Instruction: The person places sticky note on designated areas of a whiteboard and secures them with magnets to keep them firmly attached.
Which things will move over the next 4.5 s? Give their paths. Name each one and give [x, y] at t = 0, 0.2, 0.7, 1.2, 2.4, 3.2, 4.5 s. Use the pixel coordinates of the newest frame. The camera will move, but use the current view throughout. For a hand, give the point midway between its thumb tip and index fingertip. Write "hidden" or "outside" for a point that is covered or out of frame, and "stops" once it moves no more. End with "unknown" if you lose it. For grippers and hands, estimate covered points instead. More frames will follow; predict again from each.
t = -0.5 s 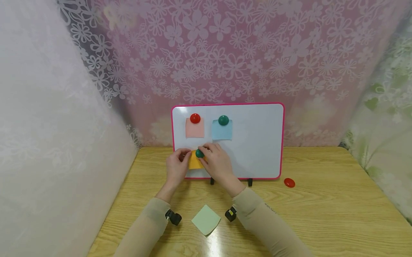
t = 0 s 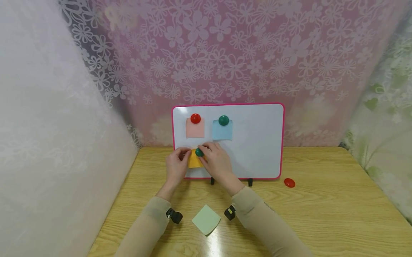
left hand: [195, 150] [195, 150] [195, 150] [195, 150] [192, 153] [197, 162] [214, 182]
right hand: [203, 152] [203, 152] [202, 152] [201, 152] [205, 156] [215, 166] [230, 180]

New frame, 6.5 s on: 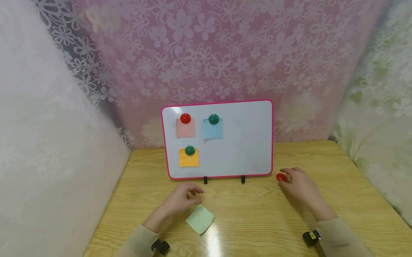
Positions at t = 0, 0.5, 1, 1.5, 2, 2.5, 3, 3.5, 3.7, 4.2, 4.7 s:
left hand: [206, 196] [208, 202] [207, 206] [206, 207] [206, 210] [207, 211] [215, 216] [213, 214] [212, 212] [212, 211] [212, 207]

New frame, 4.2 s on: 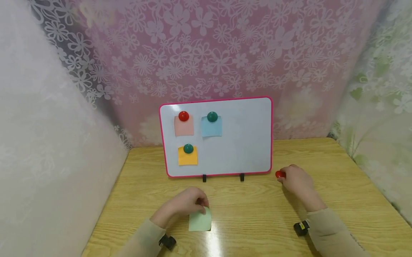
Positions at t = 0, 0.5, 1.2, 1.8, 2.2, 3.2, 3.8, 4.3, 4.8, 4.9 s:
light green sticky note: [200, 219] [203, 218] [205, 213] [207, 210] [208, 208] [211, 194] [219, 183] [219, 177] [219, 173] [219, 173]
round red magnet: [281, 174] [281, 174] [281, 174] [283, 169] [281, 168] [275, 165] [259, 166] [250, 164] [242, 163] [241, 163]
left hand: [211, 209] [211, 205] [211, 201] [212, 198] [212, 196] [211, 184] [216, 174] [216, 170] stops
right hand: [283, 177] [284, 176] [284, 176] [285, 171] [284, 169] [276, 166] [262, 167] [252, 166] [245, 165] [244, 165]

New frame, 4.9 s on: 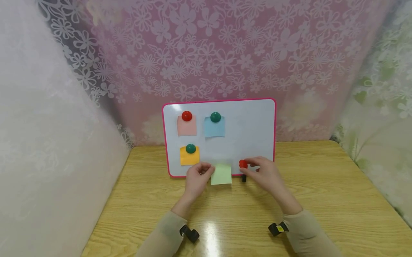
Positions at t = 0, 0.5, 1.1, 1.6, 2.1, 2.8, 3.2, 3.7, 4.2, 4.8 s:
light green sticky note: [221, 173] [222, 170] [222, 167] [222, 165] [221, 161] [220, 159] stops
round red magnet: [243, 164] [238, 163] [234, 163] [232, 161] [229, 158] [225, 154] [225, 153] [225, 152] stops
left hand: [218, 167] [218, 164] [219, 161] [220, 159] [219, 155] [219, 153] stops
right hand: [246, 166] [241, 165] [237, 165] [235, 163] [232, 159] [230, 155] [228, 154] [228, 153] stops

